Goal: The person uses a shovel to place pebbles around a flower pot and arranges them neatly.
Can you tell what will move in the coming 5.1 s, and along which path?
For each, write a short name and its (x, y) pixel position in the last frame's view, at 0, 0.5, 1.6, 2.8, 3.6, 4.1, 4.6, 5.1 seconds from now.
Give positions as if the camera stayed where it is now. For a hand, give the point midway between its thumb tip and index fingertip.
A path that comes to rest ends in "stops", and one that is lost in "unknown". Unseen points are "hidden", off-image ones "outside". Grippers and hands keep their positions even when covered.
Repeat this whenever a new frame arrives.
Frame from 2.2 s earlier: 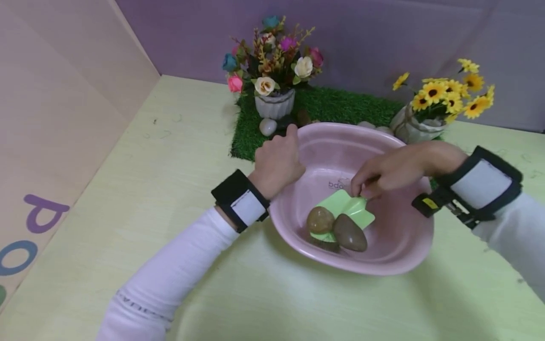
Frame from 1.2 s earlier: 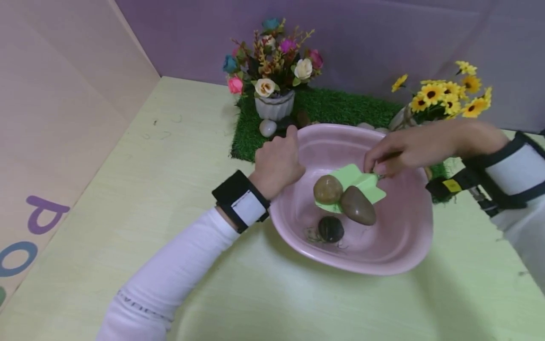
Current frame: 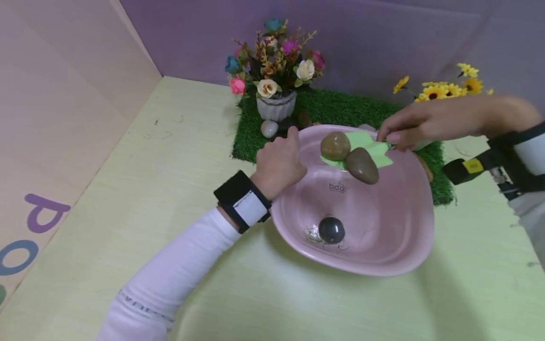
light green shovel: (364, 148) (361, 128) (352, 99) (348, 123) (349, 121) (355, 111) (361, 98) (351, 166)
round tan pebble: (336, 146) (334, 122) (329, 86) (327, 119) (321, 117) stops
oval brown pebble: (362, 166) (353, 142) (342, 104) hidden (329, 122) (322, 122) stops
right hand: (382, 141) (380, 125) (371, 104) (367, 125) (371, 119) unknown

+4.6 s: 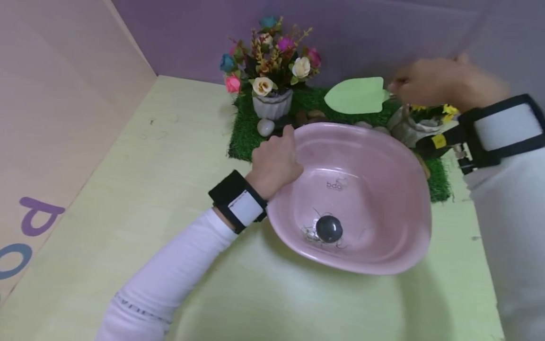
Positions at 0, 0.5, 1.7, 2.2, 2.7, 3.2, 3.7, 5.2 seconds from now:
light green shovel: (358, 96) (347, 164) (335, 196) (334, 199) (335, 208) (333, 213) (331, 214) (343, 145)
round black pebble: (329, 228) (329, 228) (329, 228) (328, 232) (326, 232) (322, 231) (316, 229) (327, 151)
right hand: (391, 93) (364, 145) (347, 176) (348, 179) (344, 191) (343, 197) (347, 197) (363, 137)

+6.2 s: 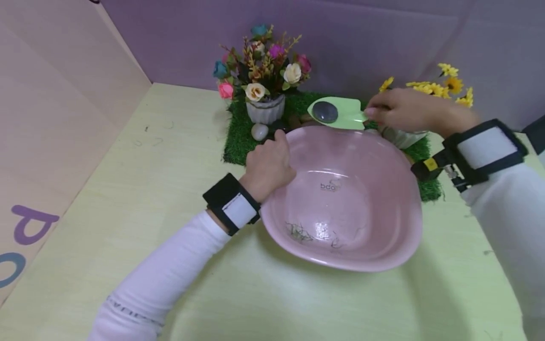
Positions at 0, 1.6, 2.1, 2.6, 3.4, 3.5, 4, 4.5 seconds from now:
light green shovel: (340, 113) hidden hidden (364, 129) (364, 128) (363, 127) (364, 120) (365, 111)
round black pebble: (324, 112) hidden (330, 124) stops

